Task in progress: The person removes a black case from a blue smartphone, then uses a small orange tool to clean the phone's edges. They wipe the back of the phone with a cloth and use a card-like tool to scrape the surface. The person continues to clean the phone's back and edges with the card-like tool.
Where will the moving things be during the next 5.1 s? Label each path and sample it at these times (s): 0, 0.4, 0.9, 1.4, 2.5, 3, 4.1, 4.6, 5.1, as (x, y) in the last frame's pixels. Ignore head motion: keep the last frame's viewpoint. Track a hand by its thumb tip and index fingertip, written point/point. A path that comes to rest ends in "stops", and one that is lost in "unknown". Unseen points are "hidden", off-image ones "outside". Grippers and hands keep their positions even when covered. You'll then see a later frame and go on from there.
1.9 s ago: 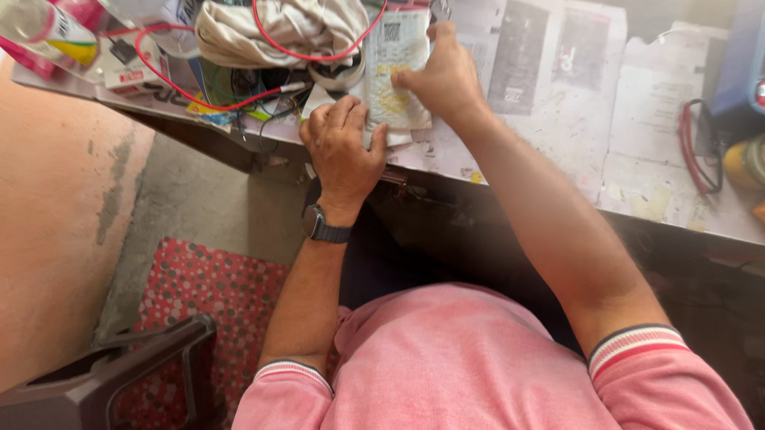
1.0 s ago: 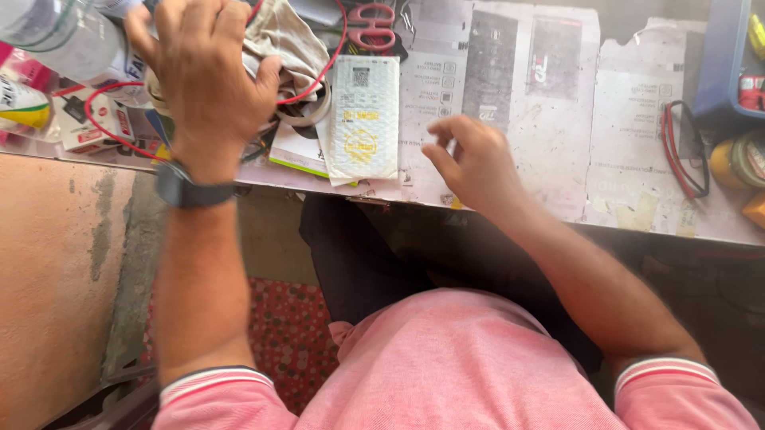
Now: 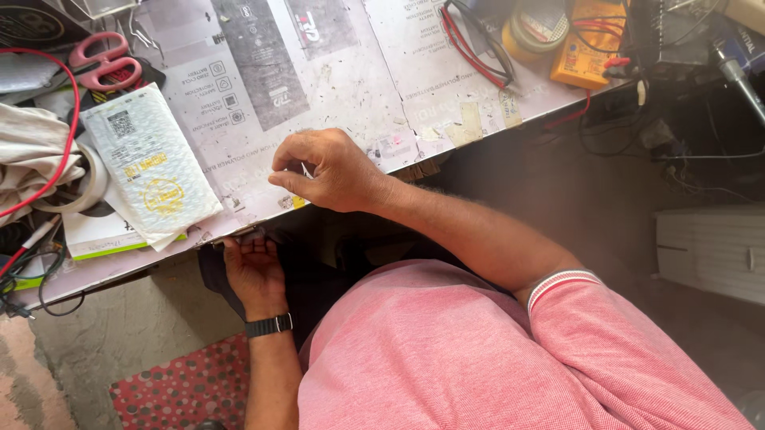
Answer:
wooden drawer: (245, 234) (224, 239) (229, 304) (263, 277) stops
blue smartphone: hidden hidden (280, 255) (280, 255) (315, 239) (297, 114) (300, 68) (308, 81) (313, 87)
black phone case with patterned back: hidden hidden hidden hidden (314, 239) (297, 114) (300, 67) (308, 80) (312, 87)
left hand: (225, 241)/(236, 230) (212, 248)/(234, 253) (259, 330)/(269, 322) (281, 344)/(276, 331) (259, 287)/(249, 286) (276, 272)/(258, 270) (293, 57)/(291, 50) (272, 57)/(282, 46) (267, 50)/(289, 52)
right hand: (272, 177)/(281, 172) (279, 137)/(284, 136) (315, 222)/(324, 220) (323, 202)/(312, 192) (341, 213)/(344, 212) (331, 102)/(312, 93) (303, 56)/outside (332, 76)/(320, 33) (320, 40)/(312, 48)

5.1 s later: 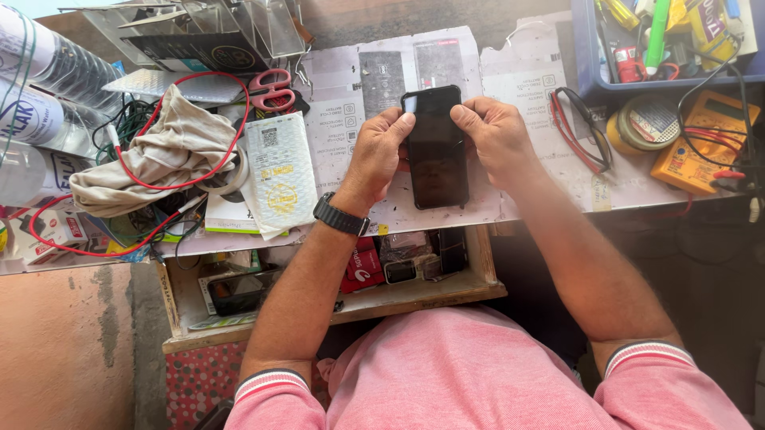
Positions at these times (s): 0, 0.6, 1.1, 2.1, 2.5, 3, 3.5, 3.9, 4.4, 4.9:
blue smartphone: (436, 147) (420, 127) (452, 191) (466, 140) (471, 142) (471, 152) (473, 156) (470, 161) (433, 126) (446, 131)
black phone case with patterned back: (436, 147) (419, 127) (452, 191) (462, 141) (466, 142) (467, 155) (467, 160) (460, 161) (430, 130) (444, 138)
left hand: (410, 114)/(425, 117) (403, 113)/(418, 110) (423, 116)/(477, 108) (436, 118)/(443, 82) (444, 136)/(444, 105) (443, 138)/(430, 120) (441, 142)/(428, 132) (441, 141)/(421, 140) (430, 135)/(423, 125) (438, 138)/(439, 142)
right hand: (454, 112)/(444, 115) (403, 175)/(424, 106) (406, 131)/(431, 53) (454, 177)/(459, 96) (455, 171)/(464, 102) (458, 182)/(464, 112) (463, 189)/(465, 119) (459, 169)/(455, 126) (445, 142)/(444, 137) (455, 146)/(459, 131)

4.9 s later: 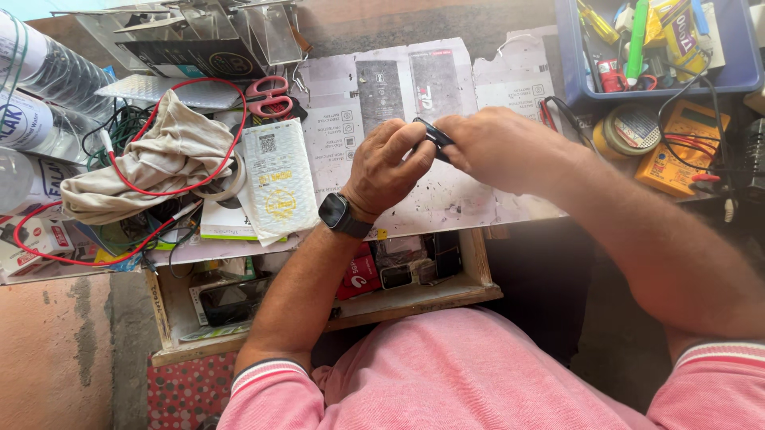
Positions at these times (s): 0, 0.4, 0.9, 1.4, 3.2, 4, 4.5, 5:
wooden drawer: (338, 294) (338, 294) (338, 294) (338, 294) (338, 294) (338, 294) (336, 271) (317, 250)
blue smartphone: (436, 136) (439, 118) (494, 103) (480, 141) hidden (463, 204) stops
black phone case with patterned back: (434, 143) (431, 121) (422, 142) (283, 145) hidden hidden (276, 153) (276, 153)
left hand: (429, 144)/(429, 147) (450, 130)/(418, 78) (401, 100)/(408, 84) (259, 103)/(234, 76) (342, 293)/(334, 279) (335, 356)/(311, 368) (309, 277)/(289, 289) (335, 275)/(327, 262)
right hand: (445, 151)/(448, 136) (452, 130)/(468, 126) (532, 84)/(526, 70) (508, 107)/(495, 93) unknown

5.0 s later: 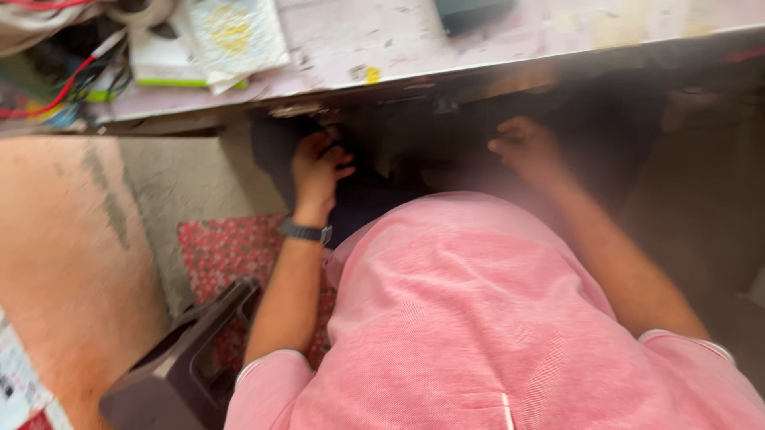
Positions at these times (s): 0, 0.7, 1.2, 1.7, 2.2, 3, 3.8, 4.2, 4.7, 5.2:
blue smartphone: (475, 12) (475, 12) (475, 12) (475, 12) (475, 12) outside outside outside outside outside
small pin tool on orange string: hidden (403, 145) (486, 139) (467, 130) (459, 105) (517, 83) (514, 37) outside outside outside
left hand: (335, 148)/(325, 133) (333, 125)/(350, 128) (319, 145)/(330, 150) (302, 145)/(314, 150) (328, 150)/(340, 154) outside outside outside outside outside
right hand: (491, 146)/(499, 132) (452, 164)/(435, 165) (605, 135)/(576, 122) (631, 133)/(599, 114) (567, 112)/(561, 95) (537, 85)/(533, 82) (550, 27)/(548, 14) outside outside outside

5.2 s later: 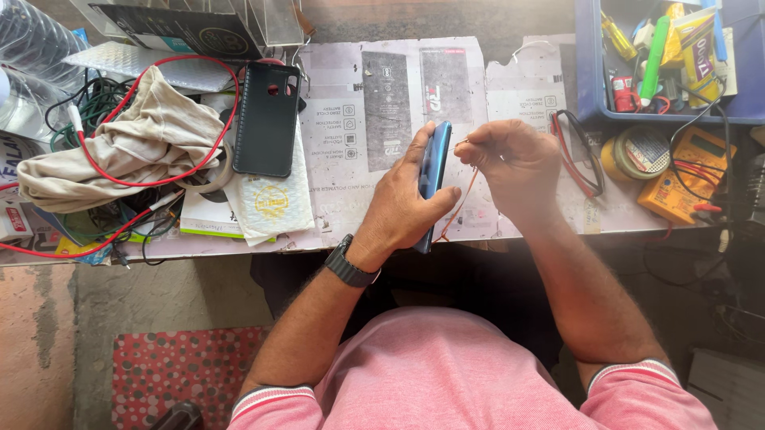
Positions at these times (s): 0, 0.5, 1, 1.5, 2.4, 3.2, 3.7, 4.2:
blue smartphone: (433, 186) (432, 189) (429, 186) (393, 155) (399, 176) stops
small pin tool on orange string: (466, 193) (469, 185) (457, 171) (435, 199) stops
red and black eyeglasses: (578, 153) (578, 153) (578, 153) (578, 153) (551, 157) (471, 258) hidden hidden
left hand: (454, 194)/(424, 124) (451, 202)/(426, 121) (453, 188)/(416, 120) (382, 151)/(389, 133) (440, 164)/(435, 135) (419, 247)/(414, 235) outside outside/(404, 398)
right hand: (462, 148)/(472, 136) (475, 139)/(480, 127) (464, 141)/(469, 130) (549, 176)/(549, 157) (598, 181)/(601, 170) (552, 253)/(552, 244) outside (535, 349)/(541, 343)

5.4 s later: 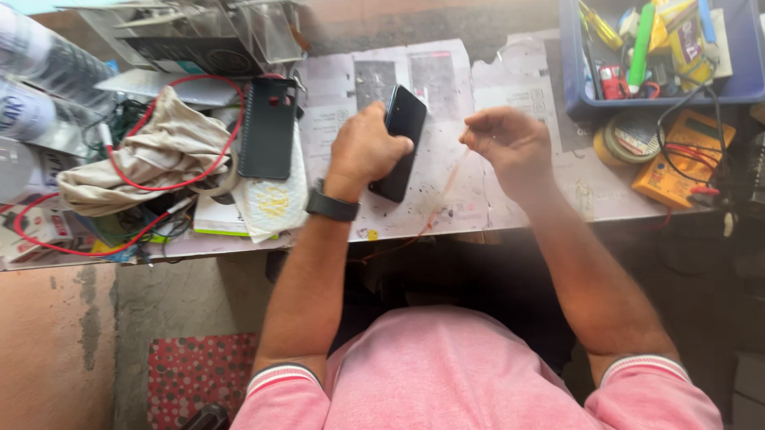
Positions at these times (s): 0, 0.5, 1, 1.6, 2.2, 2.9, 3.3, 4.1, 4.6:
blue smartphone: (399, 143) (409, 158) (435, 192) (438, 191) stops
small pin tool on orange string: (452, 179) (466, 180) (463, 173) (461, 174) (444, 139) (441, 138) (441, 137) (438, 136) (447, 155)
left hand: (407, 144)/(384, 122) (398, 147)/(419, 111) (456, 187)/(434, 122) (458, 184)/(430, 124) (462, 178)/(430, 123) (458, 181)/(430, 122) (454, 181)/(429, 121) (452, 183)/(429, 123) (447, 180)/(428, 124)
right hand: (466, 140)/(467, 124) (477, 145)/(487, 128) (452, 150)/(466, 138) (450, 145)/(462, 134) (447, 138)/(447, 132) stops

